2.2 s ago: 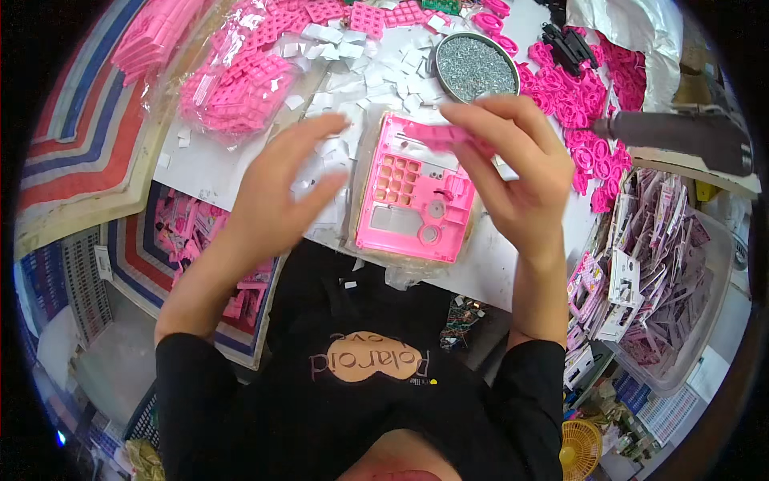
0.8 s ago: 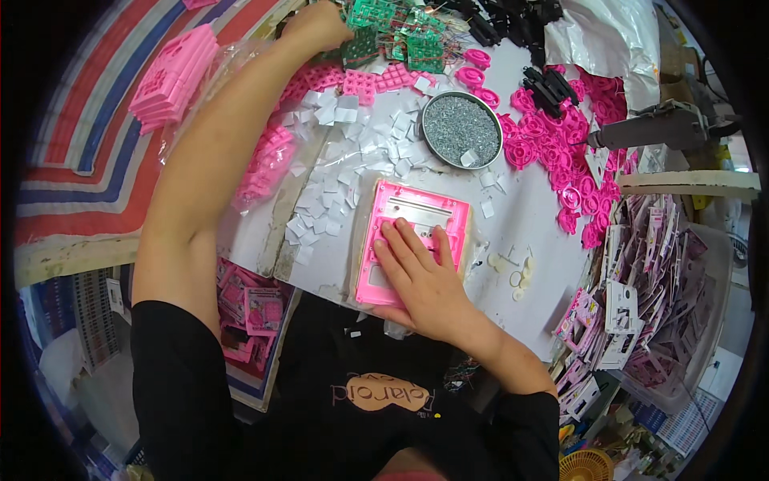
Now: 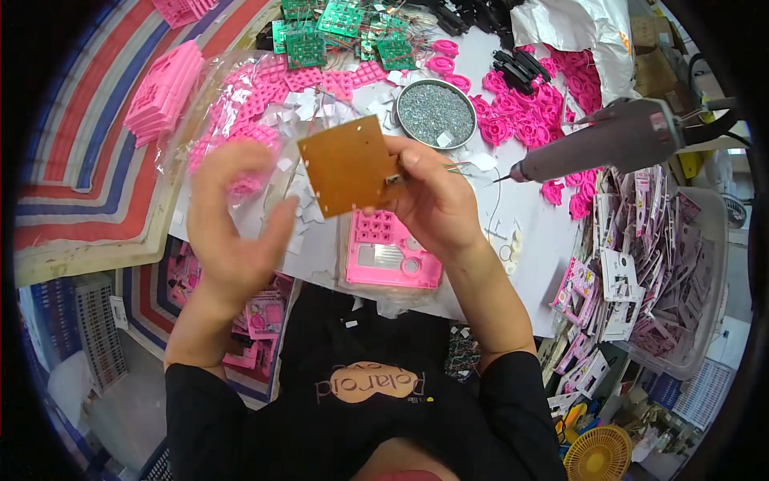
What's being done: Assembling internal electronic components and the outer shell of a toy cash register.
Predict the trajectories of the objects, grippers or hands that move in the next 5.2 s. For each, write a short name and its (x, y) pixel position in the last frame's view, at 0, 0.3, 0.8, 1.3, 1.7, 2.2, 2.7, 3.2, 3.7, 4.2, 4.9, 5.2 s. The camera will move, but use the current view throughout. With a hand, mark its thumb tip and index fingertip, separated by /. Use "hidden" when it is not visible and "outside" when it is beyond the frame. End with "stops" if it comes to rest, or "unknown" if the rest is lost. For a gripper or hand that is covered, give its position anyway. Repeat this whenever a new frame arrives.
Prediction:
brown-backed circuit board with wires: (348, 166) (330, 186) (306, 185) (315, 223) (307, 241) (262, 208) (283, 198) (293, 180) (306, 183) (299, 198) (286, 196) (298, 217)
left hand: (283, 196)/(264, 159) (315, 204)/(328, 174) (296, 207)/(309, 191) (311, 240)/(332, 206) (296, 254)/(327, 237) (240, 215)/(269, 184) (258, 204)/(284, 181) (273, 190)/(292, 170) (284, 189)/(310, 175) (285, 199)/(290, 216) (267, 196)/(291, 177) (278, 226)/(282, 188)
right hand: (409, 151)/(361, 142) (378, 169)/(341, 160) (420, 195)/(416, 173) (404, 165)/(406, 191) (382, 174)/(354, 177) (405, 277)/(422, 278) (379, 293)/(385, 300) (363, 304)/(376, 314) (366, 254)/(373, 207) (350, 241)/(346, 224) (338, 280)/(340, 320) (367, 270)/(371, 234)

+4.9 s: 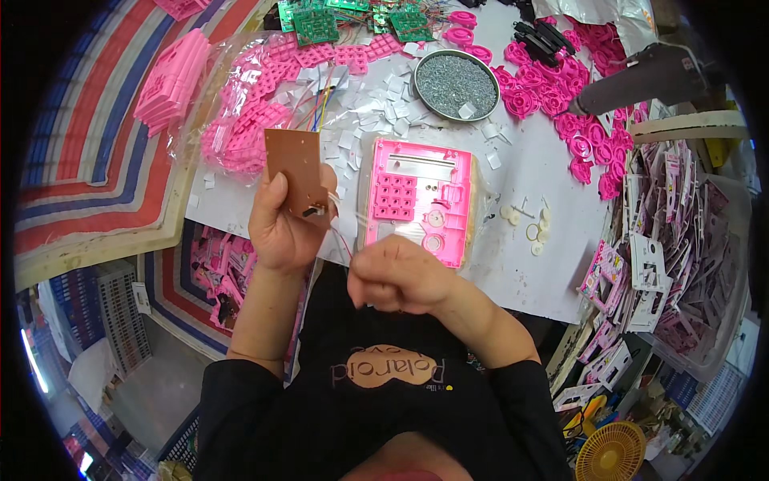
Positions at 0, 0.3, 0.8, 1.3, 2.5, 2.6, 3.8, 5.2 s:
brown-backed circuit board with wires: (296, 172) (309, 193) (369, 278) (441, 250) (401, 196) (390, 186) (397, 197) (401, 197)
gray electric screwdriver: (643, 82) (643, 82) (643, 82) (643, 82) (643, 82) (643, 82) (643, 82) (401, 77)
left hand: (275, 174)/(301, 153) (288, 204)/(291, 164) (355, 285)/(366, 262) (377, 275)/(381, 231) (383, 263)/(389, 217) (384, 265)/(392, 213) (443, 69)/(440, 67) (387, 228)/(390, 216)
right hand: (353, 259)/(355, 301) (384, 248)/(388, 209) (485, 302)/(471, 300) (444, 250)/(434, 230) (418, 187)/(433, 152) (411, 222)/(411, 181) (412, 254)/(412, 218) (446, 40)/outside

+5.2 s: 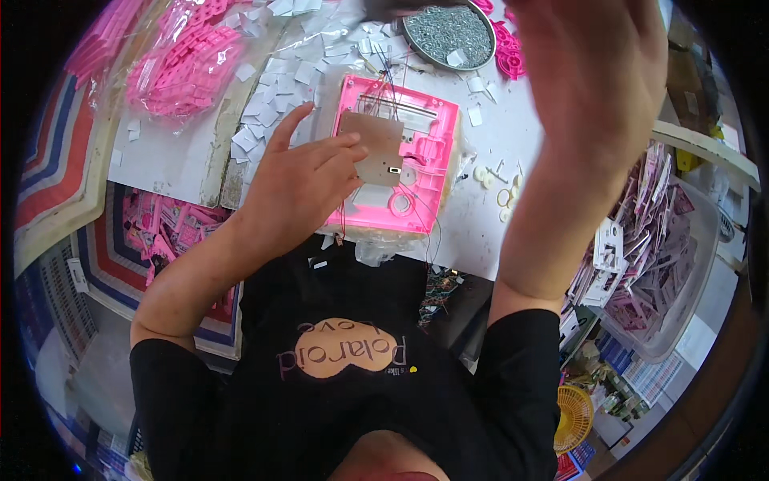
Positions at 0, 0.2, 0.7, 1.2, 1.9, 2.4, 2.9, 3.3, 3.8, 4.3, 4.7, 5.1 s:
gray electric screwdriver: (402, 5) (357, 3) (689, 111) (689, 111) (686, 191) (640, 121) (536, 188) (532, 205) (505, 222) (511, 196) (625, 256) (633, 238)
left hand: (349, 181)/(355, 167) (348, 178)/(353, 165) (350, 176)/(355, 163) (350, 180)/(352, 172) (343, 179)/(350, 174) (340, 182)/(350, 172) (351, 186)/(351, 175) (352, 181)/(350, 169) (345, 189)/(343, 181) (347, 189)/(354, 175) (395, 205)/(400, 196) (405, 195)/(408, 182)

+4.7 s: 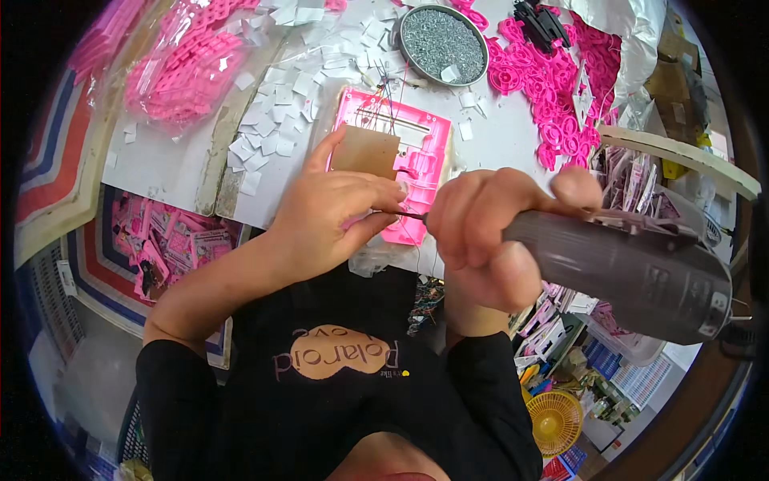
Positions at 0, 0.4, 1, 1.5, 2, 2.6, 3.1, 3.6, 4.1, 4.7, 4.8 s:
gray electric screwdriver: (607, 267) (608, 253) (620, 156) (559, 158) (562, 166) (530, 170) (560, 232) (511, 125) (567, 87) (640, 98) (640, 98)
left hand: (387, 218)/(392, 209) (397, 208)/(400, 195) (423, 54)/(424, 48) (405, 72)/(398, 65) (342, 192)/(348, 186) (353, 196)/(354, 189) (353, 193)/(354, 182) (313, 211)/(307, 190) (321, 241)/(318, 211) (338, 195)/(344, 194) (334, 193)/(341, 196)
right hand: (509, 257)/(575, 156) (502, 249)/(560, 169) (542, 131)/(569, 75) (436, 124)/(459, 84) (439, 128)/(462, 91) (398, 134)/(422, 111) (423, 210)/(448, 136) (351, 113)/(371, 86) (423, 81)/(442, 40) (361, 203)/(364, 186) (360, 199)/(365, 186)

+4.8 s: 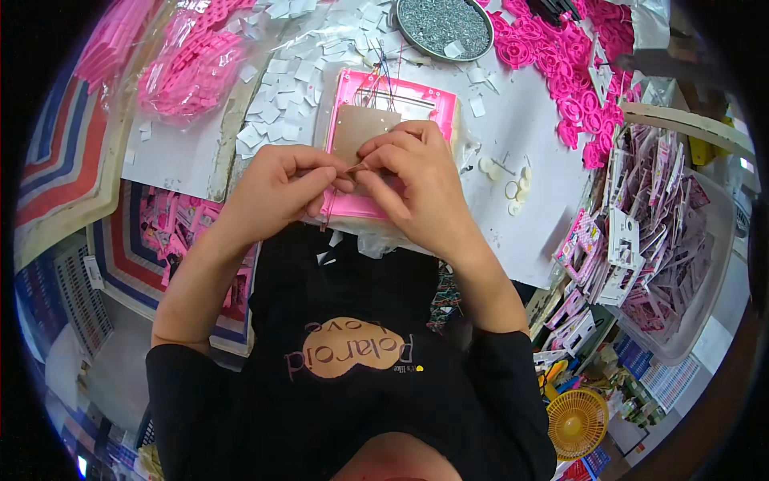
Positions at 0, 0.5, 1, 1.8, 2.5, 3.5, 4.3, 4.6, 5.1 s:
left hand: (338, 173)/(347, 176) (345, 181)/(348, 181) (344, 181)/(346, 175) (345, 179)/(345, 180) (353, 191)/(352, 187) (353, 175)/(351, 174) (343, 186)/(344, 181) stops
right hand: (366, 178)/(370, 165) (364, 178)/(366, 166) (365, 177)/(367, 164) (367, 175)/(373, 160) (369, 195)/(372, 179) (361, 207)/(360, 187) (371, 210)/(365, 193) (373, 214)/(368, 197) (352, 232)/(343, 204)

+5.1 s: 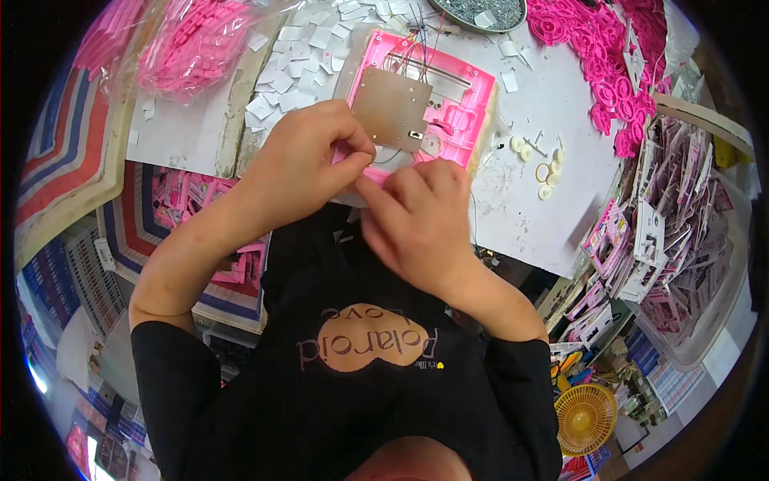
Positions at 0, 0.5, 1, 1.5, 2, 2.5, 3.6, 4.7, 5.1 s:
left hand: (364, 156)/(361, 153) (360, 153)/(359, 152) (327, 190)/(324, 182) (339, 114)/(341, 121) (317, 107)/(379, 141) (362, 144)/(384, 150) (383, 204)/(400, 191) (390, 204)/(427, 192) (395, 53)/(393, 33)
right hand: (372, 211)/(364, 181) (378, 198)/(375, 171) (380, 190)/(376, 160) (374, 202)/(364, 156) (394, 191)/(395, 147) (416, 151)/(401, 128) (431, 211)/(433, 200) (409, 73)/(430, 74) (421, 80)/(435, 80)

